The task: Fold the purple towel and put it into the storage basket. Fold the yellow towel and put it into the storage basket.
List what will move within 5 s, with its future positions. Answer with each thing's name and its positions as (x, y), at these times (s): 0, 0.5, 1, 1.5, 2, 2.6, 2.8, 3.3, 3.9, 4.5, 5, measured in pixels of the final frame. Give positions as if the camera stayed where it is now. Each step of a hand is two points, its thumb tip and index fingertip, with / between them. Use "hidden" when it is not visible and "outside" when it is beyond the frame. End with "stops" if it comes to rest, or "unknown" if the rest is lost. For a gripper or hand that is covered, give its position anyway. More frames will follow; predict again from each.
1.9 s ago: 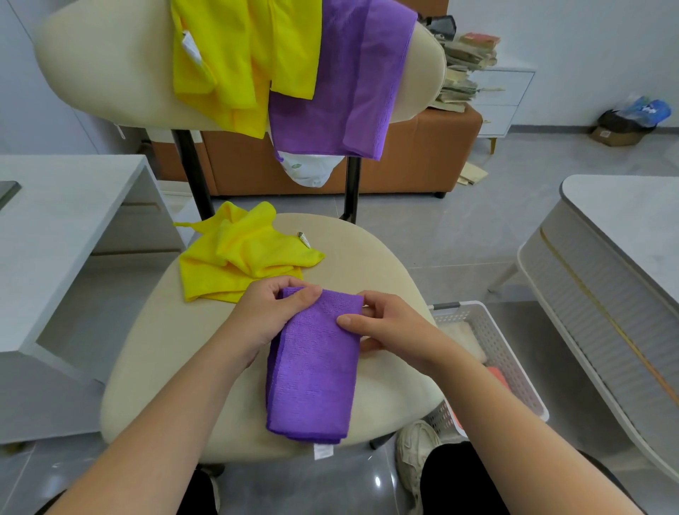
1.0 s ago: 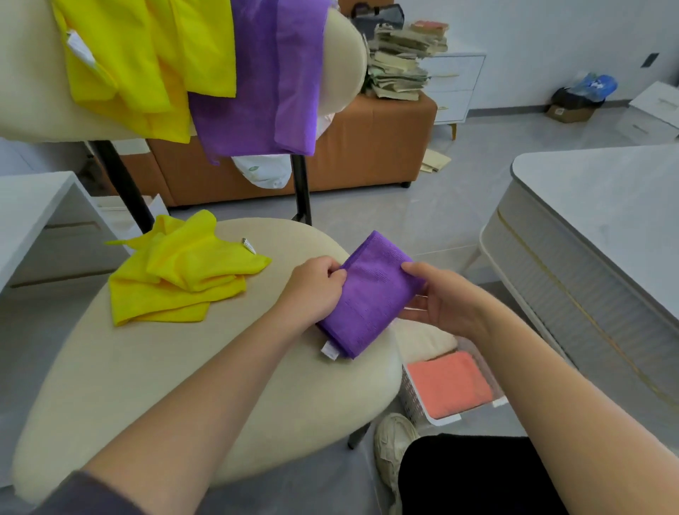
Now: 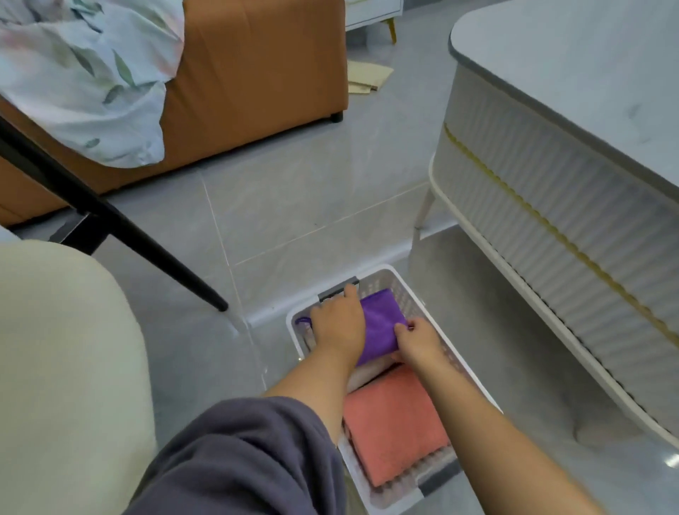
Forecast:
folded purple towel: (373, 324) (358, 325) (362, 337) stops
yellow towel: outside outside outside outside outside outside outside outside outside (22, 401) (10, 429)
left hand: (343, 307)/(346, 294) (347, 352)/(347, 325) (331, 353)/(328, 324) outside outside outside outside outside unknown
right hand: (397, 327)/(391, 333) (389, 330)/(381, 306) (387, 337)/(377, 310) outside outside outside outside outside outside outside outside

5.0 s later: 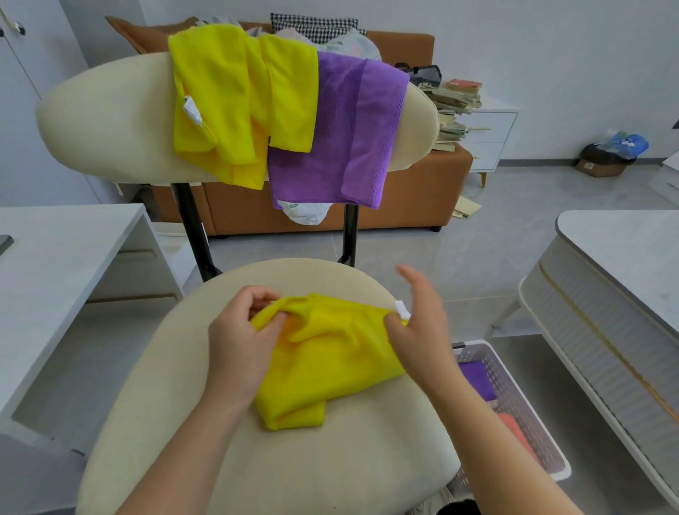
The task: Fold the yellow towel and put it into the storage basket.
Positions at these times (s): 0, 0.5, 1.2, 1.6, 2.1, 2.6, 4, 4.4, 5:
yellow towel: (324, 350) (324, 356) (326, 344) (324, 352) (317, 290) (315, 359) (315, 362) (327, 380) (303, 370)
left hand: (284, 309)/(280, 298) (304, 308)/(307, 314) (233, 318)/(243, 315) (241, 321)/(261, 340) (220, 289)/(236, 286) (227, 292)/(238, 323) (268, 376)/(268, 393) (301, 346)/(302, 353) (227, 315)/(207, 344)
right hand: (391, 310)/(396, 265) (351, 337)/(334, 307) (409, 284)/(398, 289) (402, 311)/(388, 313) (402, 279)/(394, 284) (388, 300)/(382, 312) (393, 336)/(389, 350) (372, 321)/(373, 333) (392, 311)/(390, 320)

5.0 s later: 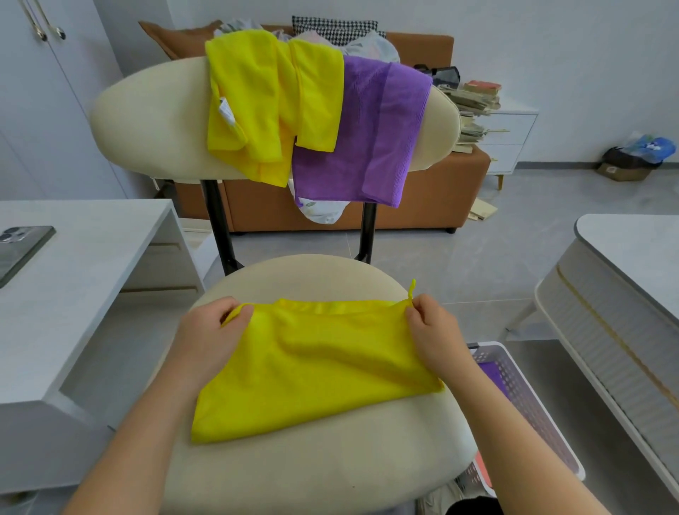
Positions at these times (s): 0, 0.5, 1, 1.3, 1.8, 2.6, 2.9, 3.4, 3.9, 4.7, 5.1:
yellow towel: (318, 363) (324, 358) (317, 376) (314, 377) (314, 369) (318, 365) (329, 364) (347, 354) (346, 346) (330, 360) (336, 378)
left hand: (254, 304)/(235, 330) (252, 311)/(241, 336) (227, 319)/(226, 331) (236, 330)/(235, 334) (247, 322)/(246, 326) (260, 313)/(259, 316) (274, 313)/(269, 315) (264, 318)/(260, 310) (257, 284)/(245, 285) (224, 293)/(241, 297) (244, 316)/(235, 296)
right hand: (410, 306)/(407, 315) (405, 311)/(404, 321) (402, 313)/(402, 316) (392, 310)/(392, 310) (387, 307)/(393, 302) (395, 321)/(404, 317) (426, 316)/(439, 319) (447, 286)/(454, 299) (460, 280)/(458, 283) (463, 287)/(458, 290) (423, 295)/(423, 283)

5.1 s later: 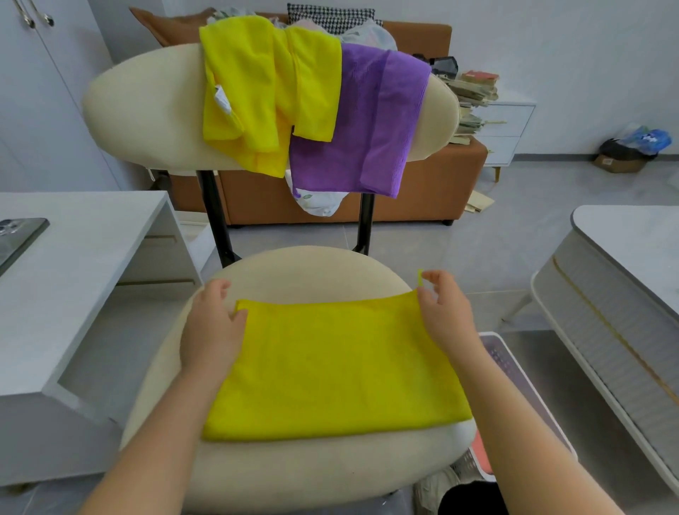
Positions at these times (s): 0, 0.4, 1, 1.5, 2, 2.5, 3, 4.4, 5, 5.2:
yellow towel: (335, 367) (338, 368) (323, 333) (330, 376) (352, 407) (352, 404) (350, 403) (350, 397) (340, 363) (342, 361)
left hand: (243, 307)/(233, 287) (320, 365)/(322, 312) (335, 359)/(318, 306) (302, 333)/(287, 357) (303, 314)/(290, 302) (291, 297)/(274, 274) (324, 324)/(304, 292) (298, 286)/(300, 260) (313, 301)/(302, 287) (340, 349)/(326, 326)
right hand: (421, 286)/(421, 273) (371, 323)/(390, 296) (358, 338)/(364, 303) (396, 335)/(362, 329) (348, 348)/(347, 306) (344, 346)/(347, 309) (349, 347)/(345, 307) (345, 345)/(344, 308) (355, 328)/(359, 295) (353, 341)/(359, 304)

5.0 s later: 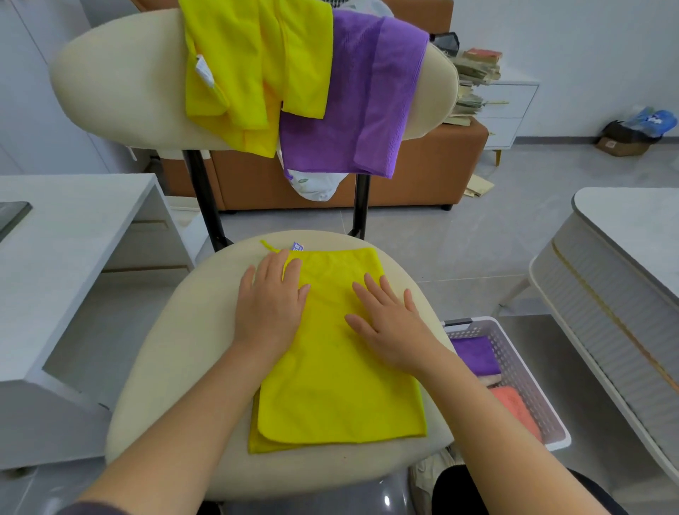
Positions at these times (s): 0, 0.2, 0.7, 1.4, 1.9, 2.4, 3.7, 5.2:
yellow towel: (333, 348) (335, 346) (336, 347) (330, 330) (333, 317) (336, 381) (327, 356) (309, 354)
left hand: (305, 286)/(294, 271) (332, 334)/(318, 311) (302, 353)/(310, 334) (322, 415)/(319, 405) (268, 346)/(265, 350) (264, 355)/(270, 356) (341, 345)/(344, 299) (254, 379)/(242, 371)
right hand: (348, 313)/(352, 279) (346, 325)/(353, 289) (383, 325)/(373, 294) (393, 421)/(363, 373) (413, 334)/(405, 349) (382, 307)/(392, 330) (378, 320)/(384, 343) (320, 342)/(333, 299)

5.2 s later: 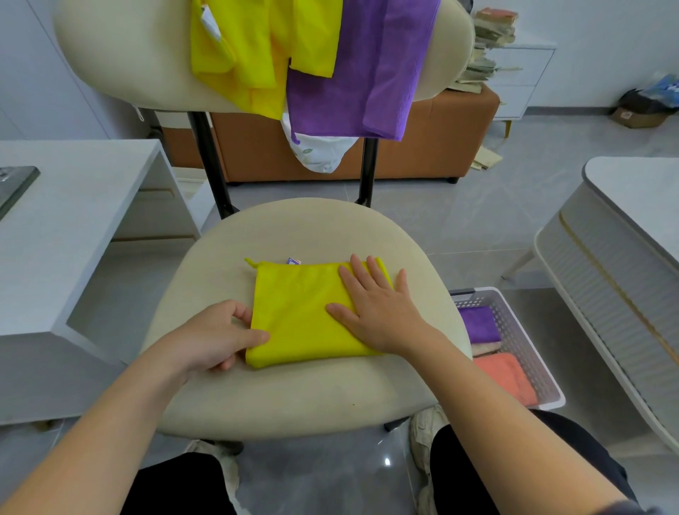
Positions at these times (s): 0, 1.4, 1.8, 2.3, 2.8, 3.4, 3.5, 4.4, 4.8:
yellow towel: (318, 313) (334, 297) (325, 289) (332, 292) (332, 282) (339, 277) (345, 276) (346, 280) (340, 279)
left hand: (267, 335)/(255, 327) (321, 342)/(335, 323) (254, 298)/(265, 275) (341, 320)/(330, 273) (335, 343)/(330, 329) (322, 339)/(333, 291) (300, 325)/(320, 286) (308, 274)/(289, 306) (293, 252)/(286, 281)
right hand: (330, 302)/(341, 262) (374, 281)/(366, 257) (379, 267)/(385, 287) (355, 295)/(341, 267) (352, 299)/(348, 269) (381, 300)/(371, 292) (379, 294)/(376, 286) (390, 278)/(383, 287) (381, 253)/(386, 272)

